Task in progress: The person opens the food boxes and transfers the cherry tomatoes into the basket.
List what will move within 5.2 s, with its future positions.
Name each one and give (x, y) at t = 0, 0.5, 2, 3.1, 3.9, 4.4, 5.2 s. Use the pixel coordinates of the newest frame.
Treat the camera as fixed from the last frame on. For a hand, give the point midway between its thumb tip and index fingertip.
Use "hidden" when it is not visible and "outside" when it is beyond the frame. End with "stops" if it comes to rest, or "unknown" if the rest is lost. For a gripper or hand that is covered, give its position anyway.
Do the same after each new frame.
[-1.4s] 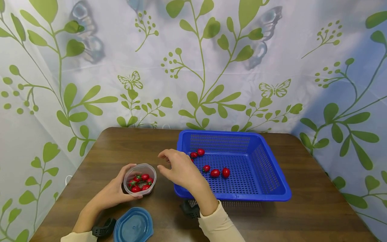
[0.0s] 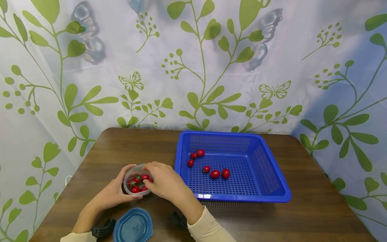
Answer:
cherry tomato with green stem: (131, 184) (131, 184) hidden (134, 186) (133, 183) (135, 179) (143, 172)
right hand: (145, 177) (139, 183) (133, 186) (131, 189) (130, 186) (132, 182) (141, 173)

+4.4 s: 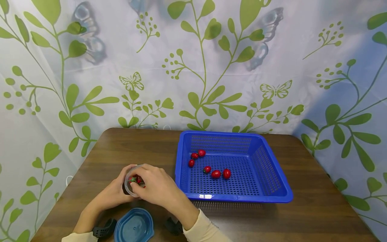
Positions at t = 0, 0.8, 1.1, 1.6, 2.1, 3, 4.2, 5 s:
cherry tomato with green stem: (135, 179) (143, 172) (146, 170) (154, 164) (164, 159) (179, 152) (198, 148) (212, 145)
right hand: (132, 182) (141, 173) (144, 171) (153, 167) (163, 162) (179, 153) (199, 148) (214, 146)

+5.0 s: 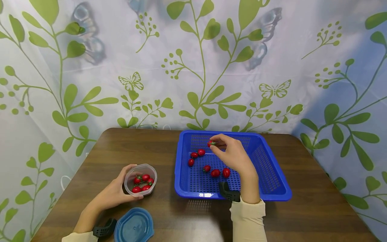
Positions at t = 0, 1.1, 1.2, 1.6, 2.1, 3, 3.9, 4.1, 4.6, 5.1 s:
cherry tomato with green stem: (211, 145) (224, 164) stops

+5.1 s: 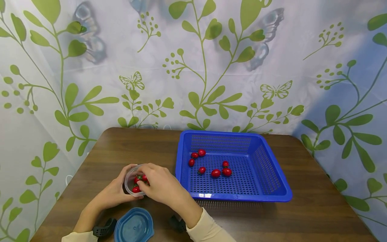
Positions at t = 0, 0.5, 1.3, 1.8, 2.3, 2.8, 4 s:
right hand: (139, 179) (136, 181) (137, 185) (135, 187) (134, 189) stops

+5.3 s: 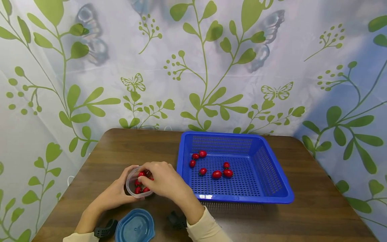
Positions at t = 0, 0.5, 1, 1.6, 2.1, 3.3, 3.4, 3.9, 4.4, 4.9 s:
small red cherry tomato: (142, 175) (150, 169) (158, 163) (169, 158) (182, 152) (209, 148) (211, 148) (218, 148) (216, 165) (216, 165)
right hand: (141, 176) (148, 170) (157, 165) (169, 160) (182, 155) (209, 149) (211, 150) (217, 150) unknown

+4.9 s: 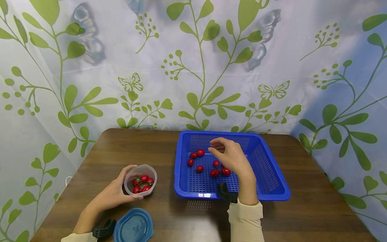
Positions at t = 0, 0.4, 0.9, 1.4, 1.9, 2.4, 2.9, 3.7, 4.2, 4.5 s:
right hand: (212, 148) (201, 148) (189, 149) (175, 154) (156, 165) (143, 175) (135, 182) (133, 188) (133, 191) (134, 191)

